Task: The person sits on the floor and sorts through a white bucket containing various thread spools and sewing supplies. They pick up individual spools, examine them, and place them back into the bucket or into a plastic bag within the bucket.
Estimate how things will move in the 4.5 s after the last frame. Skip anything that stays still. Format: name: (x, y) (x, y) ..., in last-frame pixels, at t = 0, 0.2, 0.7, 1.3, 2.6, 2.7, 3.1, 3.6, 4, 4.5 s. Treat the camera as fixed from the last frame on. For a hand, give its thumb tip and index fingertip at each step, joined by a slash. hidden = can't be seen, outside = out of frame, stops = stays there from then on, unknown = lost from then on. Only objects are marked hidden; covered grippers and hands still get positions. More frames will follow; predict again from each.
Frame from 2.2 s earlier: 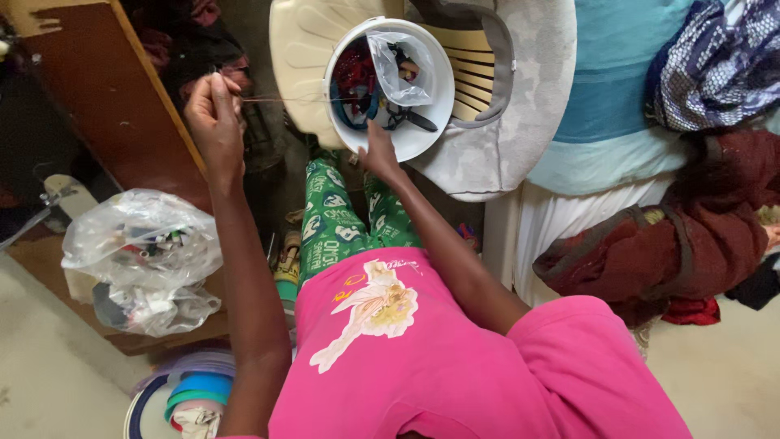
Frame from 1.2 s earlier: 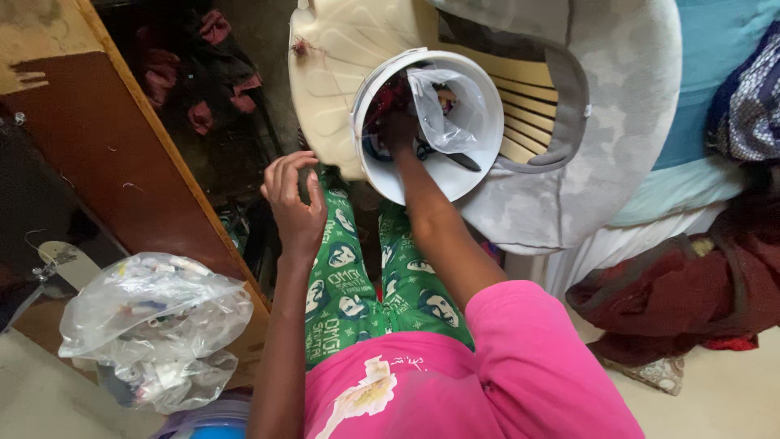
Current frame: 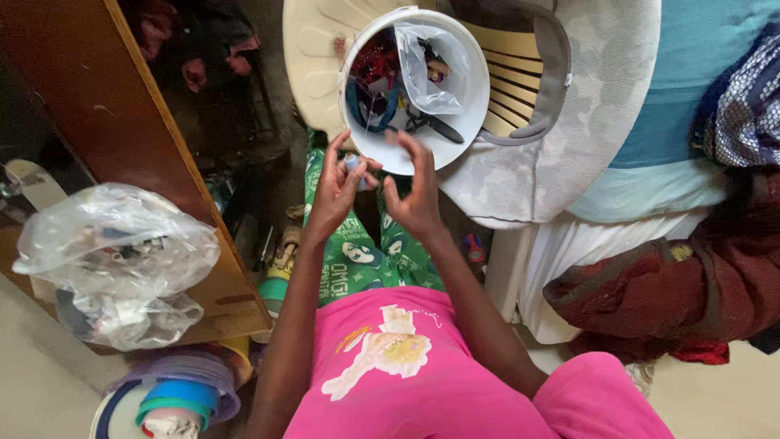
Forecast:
light blue thread spool: (356, 168) (327, 161) hidden hidden (288, 144) (285, 148) (290, 163) (320, 208) (291, 219) (262, 199)
maroon thread spool: hidden hidden hidden hidden hidden hidden (410, 143) (333, 189) (300, 195) (261, 172)
left hand: (361, 163)/(354, 134) (342, 161)/(342, 154) unknown
right hand: (376, 173)/(395, 137) (359, 177)/(358, 143) (405, 143)/(403, 147) (366, 128)/(365, 116) (369, 84)/(384, 82) (380, 92)/(391, 92) (432, 150)/(426, 151) (345, 201)/(346, 198) (392, 161)/(380, 144) (364, 107)/(360, 103)

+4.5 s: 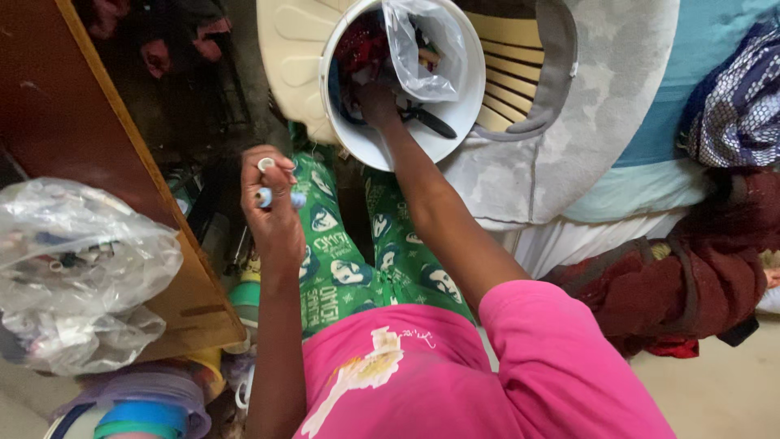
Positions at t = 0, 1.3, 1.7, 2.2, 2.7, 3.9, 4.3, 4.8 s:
light blue thread spool: (268, 198) (266, 185) (310, 182) (273, 174) (280, 151) (291, 166) (302, 195) (251, 180)
maroon thread spool: (267, 167) (262, 163) (302, 162) (259, 156) (266, 132) (280, 148) (300, 176) (240, 161)
black thread spool: hidden (452, 140) (316, 157) (271, 147) (279, 122) (294, 151) (314, 185) (302, 183)
red thread spool: hidden hidden hidden hidden hidden (453, 137) (347, 190) (284, 163)
left hand: (275, 168)/(290, 172) (284, 153)/(289, 141) (332, 154)/(333, 158) (283, 140)/(295, 152) (295, 119)/(298, 122) (314, 146)/(310, 131) (336, 171)/(336, 173) (264, 146)/(283, 151)
right hand: (358, 97)/(354, 93) (461, 155)/(455, 140) (352, 184)/(356, 169) (356, 83)/(374, 64) (352, 73)/(374, 59) (467, 158)/(457, 160) (335, 211)/(362, 184) (355, 179)/(361, 170)

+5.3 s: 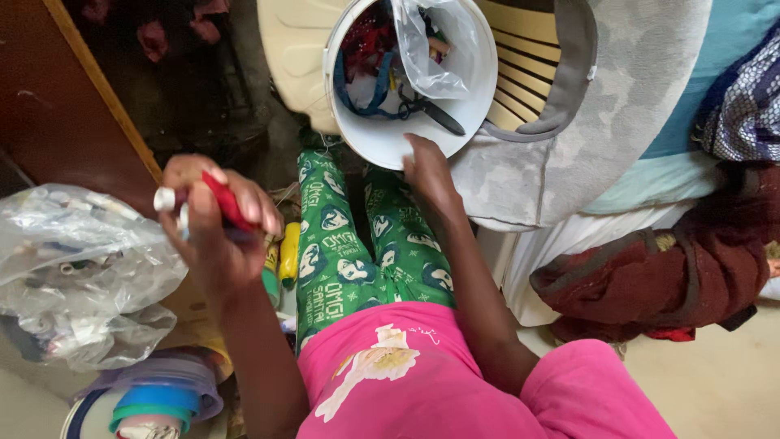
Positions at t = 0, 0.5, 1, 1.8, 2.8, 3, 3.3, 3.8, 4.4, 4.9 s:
light blue thread spool: (185, 219) (263, 210) (271, 194) (271, 184) (321, 248) (309, 286) (272, 343) (227, 278) (368, 249) (185, 232)
maroon thread spool: (168, 199) (260, 184) (269, 169) (266, 161) (333, 225) (326, 266) (276, 325) (217, 249) (180, 233) (155, 222)
black thread spool: (297, 195) (280, 196) (288, 181) (283, 173) (336, 244) (323, 290) (286, 349) (338, 294) (386, 243) (185, 218)
red thread spool: (227, 200) (289, 171) (296, 158) (290, 155) (349, 233) (338, 281) (305, 271) (245, 252) (202, 229) (169, 212)
brown thread spool: hidden hidden hidden (427, 138) (380, 226) (355, 265) (300, 322) (231, 229) (424, 187) (552, 102)
left hand: (207, 184)/(219, 181) (323, 168)/(294, 158) (328, 158)/(302, 151) (317, 153)/(302, 152) (374, 245)/(364, 220) (365, 294)/(370, 248) (337, 338)/(331, 310) (278, 242)/(257, 218) (411, 236)/(402, 227) (196, 182)/(190, 202)
right hand: (406, 154)/(407, 130) (361, 92)/(349, 60) (359, 74)/(362, 70) (429, 133)/(432, 116) (383, 241)/(427, 163) (365, 250)/(400, 170) (349, 210)/(362, 194) (408, 134)/(418, 110) (450, 174)/(438, 156) (575, 118)/(555, 106)

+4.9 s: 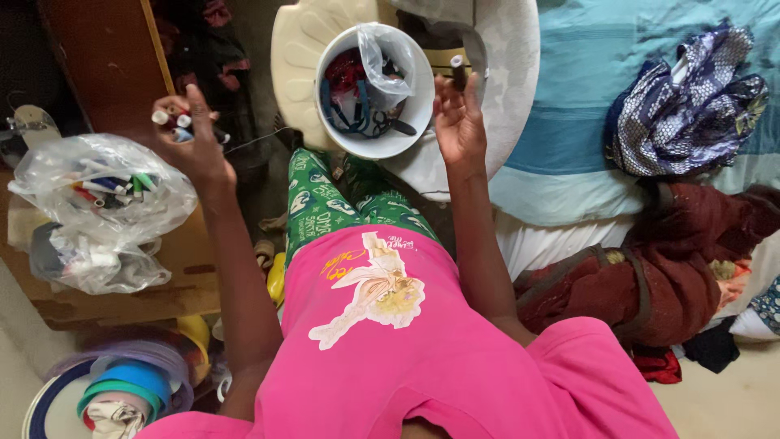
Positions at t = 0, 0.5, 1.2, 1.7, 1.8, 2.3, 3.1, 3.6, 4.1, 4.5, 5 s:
light blue thread spool: (182, 134) (233, 135) (262, 108) (280, 120) (274, 120) (238, 127) (275, 121) (228, 113) (290, 85) (306, 104) (324, 127)
maroon thread spool: (162, 118) (224, 118) (253, 85) (278, 97) (271, 98) (229, 103) (277, 96) (220, 89) (288, 64) (351, 74) (304, 90)
black thread spool: (184, 122) (241, 128) (268, 97) (290, 110) (285, 111) (246, 116) (288, 112) (237, 102) (299, 77) (309, 80) (320, 84)
red thread spool: (174, 113) (213, 102) (269, 85) (291, 97) (285, 98) (248, 102) (293, 97) (238, 88) (323, 80) (359, 77) (333, 107)
brown thread spool: (458, 73) (435, 78) (296, 59) (324, 77) (316, 81) (282, 80) (322, 96) (452, 48) (415, 47) (394, 65) hidden
left hand: (198, 94)/(191, 112) (271, 115)/(253, 117) (293, 76)/(288, 68) (315, 92)/(309, 85) (310, 92)/(304, 85) (268, 94)/(270, 85) (312, 95)/(311, 84) (262, 80)/(257, 70) (320, 63)/(313, 61) (372, 70)/(361, 68) (316, 78)/(324, 91)
right hand: (476, 83)/(461, 77) (454, 74)/(447, 76) (369, 116)/(367, 108) (338, 93)/(342, 83) (354, 84)/(355, 81) (404, 88)/(405, 91) (327, 74)/(322, 70) (461, 26)/(439, 42) (425, 47)/(421, 40) (399, 68)/(400, 58) (360, 100)/(366, 84)

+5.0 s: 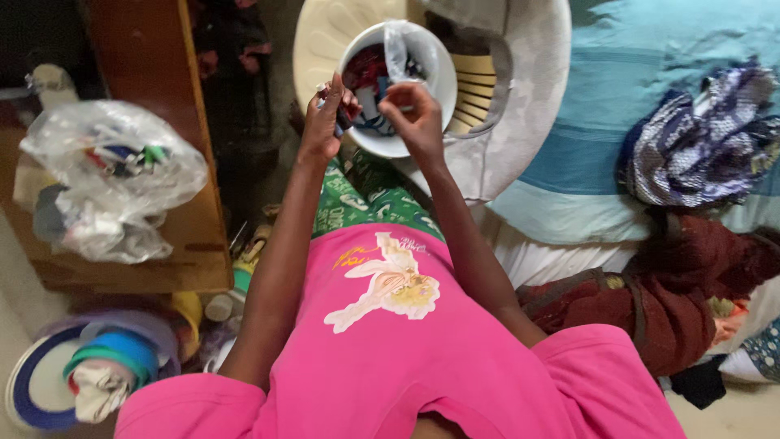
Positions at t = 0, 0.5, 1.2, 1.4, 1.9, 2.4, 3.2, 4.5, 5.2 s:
light blue thread spool: (338, 128) (315, 125) (314, 77) (336, 77) (328, 66) (344, 75) (348, 67) hidden (279, 88)
maroon thread spool: (322, 89) (289, 92) (309, 56) (344, 57) (349, 57) (355, 56) (356, 51) (340, 67) (280, 67)
black thread spool: (339, 85) (350, 90) (441, 42) (410, 71) (371, 61) (386, 65) (390, 75) hidden hidden
red thread spool: (349, 110) (317, 109) (321, 65) (348, 71) hidden hidden hidden (357, 83) (458, 63)
left hand: (336, 79)/(341, 93) (294, 80)/(313, 90) (348, 55)/(338, 51) (377, 71)/(371, 41) (358, 44)/(356, 69) (386, 75)/(379, 50) (386, 56)/(377, 60) (343, 63)/(358, 74) (301, 64)/(302, 51)
right hand: (378, 105)/(386, 91) (367, 99)/(362, 87) (452, 55)/(442, 43) (422, 71)/(412, 66) (400, 76)/(416, 26) (401, 54)/(396, 78) (393, 54)/(388, 53) (354, 100)/(366, 89) (470, 64)/(465, 38)

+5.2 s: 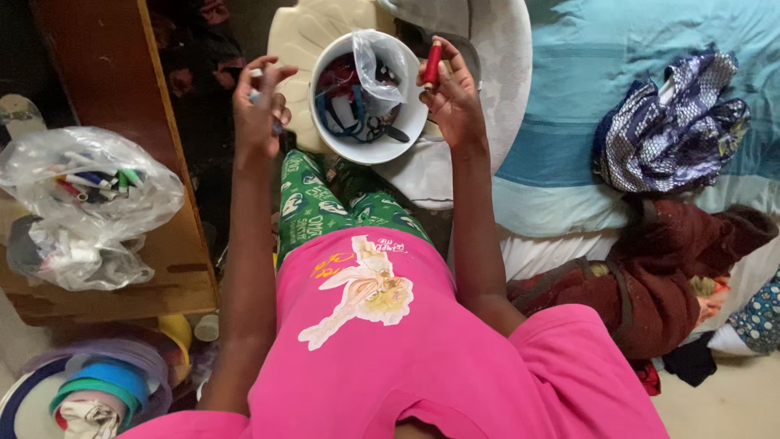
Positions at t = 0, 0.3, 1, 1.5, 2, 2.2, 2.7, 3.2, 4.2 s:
light blue thread spool: (256, 96) (338, 91) (258, 56) (298, 85) (294, 73) (308, 93) (304, 84) (287, 75) (307, 94)
maroon thread spool: (256, 76) (348, 69) (264, 31) (307, 63) (295, 48) (319, 71) (306, 58) (287, 51) (316, 72)
red thread spool: (431, 65) (413, 69) (304, 13) (341, 83) (331, 44) (356, 85) (349, 69) (329, 54) (355, 90)
left hand: (276, 72)/(278, 60) (373, 79)/(365, 56) (288, 30)/(297, 32) (323, 58)/(325, 64) (324, 49)/(320, 56) (336, 73)/(330, 80) (331, 59)/(327, 68) (318, 52)/(314, 56) (335, 72)/(330, 79)
right hand: (443, 65)/(436, 40) (426, 69)/(426, 46) (328, 65)/(325, 47) (350, 70)/(349, 69) (343, 89)/(341, 85) (373, 62)/(365, 50) (369, 85)/(356, 73) (352, 105)/(348, 105) (368, 68)/(364, 62)

